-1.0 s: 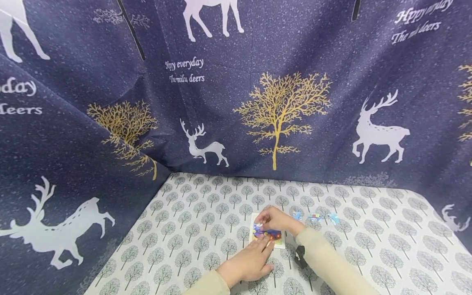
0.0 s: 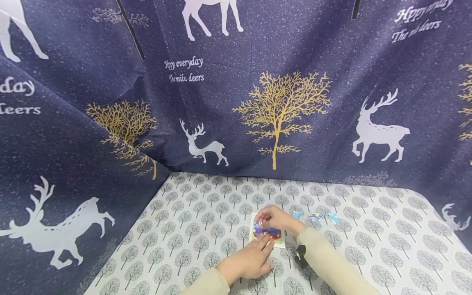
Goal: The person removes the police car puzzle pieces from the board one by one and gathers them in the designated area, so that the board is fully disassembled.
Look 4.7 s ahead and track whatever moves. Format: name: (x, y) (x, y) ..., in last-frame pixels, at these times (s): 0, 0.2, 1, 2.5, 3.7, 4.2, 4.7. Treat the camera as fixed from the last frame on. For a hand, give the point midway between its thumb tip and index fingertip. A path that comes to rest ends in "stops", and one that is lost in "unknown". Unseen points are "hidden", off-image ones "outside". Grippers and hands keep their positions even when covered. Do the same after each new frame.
purple and blue puzzle piece: (258, 227) (258, 227) (257, 226) (287, 215) (300, 230) stops
right hand: (258, 226) (257, 225) (257, 223) (287, 213) (302, 230) stops

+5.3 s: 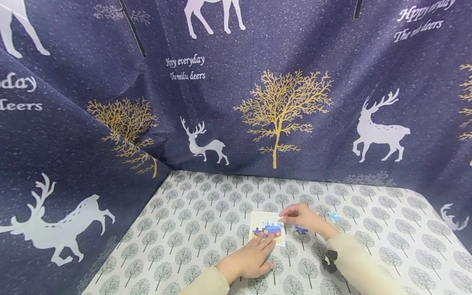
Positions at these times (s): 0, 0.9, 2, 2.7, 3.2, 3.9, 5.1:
blue and white center puzzle piece: (268, 227) (268, 226) (267, 224) (273, 221) (284, 219) (303, 219) (318, 229)
right hand: (281, 220) (268, 226) (267, 222) (273, 217) (284, 214) (304, 216) (320, 227)

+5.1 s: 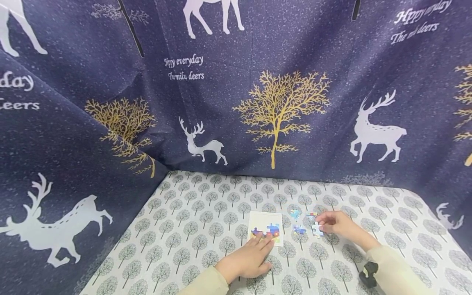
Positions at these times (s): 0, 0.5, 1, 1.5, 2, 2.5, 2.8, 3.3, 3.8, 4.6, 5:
right hand: (318, 227) (317, 228) (318, 227) (313, 222) (302, 218) (289, 216) (282, 217) (274, 225) (274, 229) (273, 225) (274, 224)

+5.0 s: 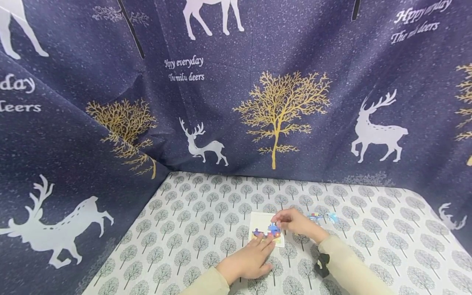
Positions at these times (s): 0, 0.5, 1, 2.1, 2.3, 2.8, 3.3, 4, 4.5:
bright blue puzzle piece: (273, 227) (274, 225) (283, 220) (322, 220) (331, 225) (333, 231) stops
right hand: (274, 225) (275, 221) (283, 216) (326, 218) (332, 221) (336, 228) (338, 231) (339, 231) (338, 224)

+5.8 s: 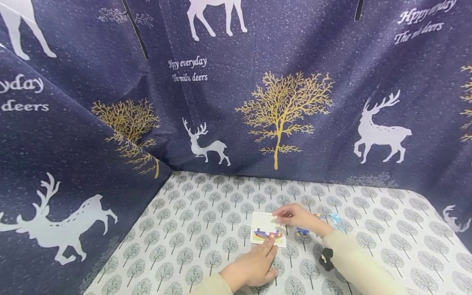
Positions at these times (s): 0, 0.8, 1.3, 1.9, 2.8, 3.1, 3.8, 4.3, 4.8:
yellow and purple corner puzzle piece: (259, 235) (259, 235) (259, 234) (259, 234) (264, 222) (269, 217) (288, 220) (299, 231) (302, 240)
right hand: (276, 219) (260, 230) (260, 230) (259, 230) (264, 219) (268, 214) (288, 216) (300, 226) (305, 237)

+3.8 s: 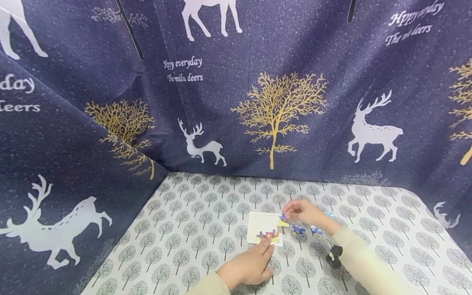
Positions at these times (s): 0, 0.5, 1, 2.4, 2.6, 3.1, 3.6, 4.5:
yellow and purple corner puzzle piece: (284, 220) (296, 230) (298, 238) (301, 245) stops
left hand: (274, 261) (274, 260) (274, 260) (274, 261) (274, 261) (277, 264) (283, 265) (283, 264)
right hand: (284, 216) (296, 225) (301, 236) (301, 243) (301, 242) (294, 231) (275, 226) (263, 234)

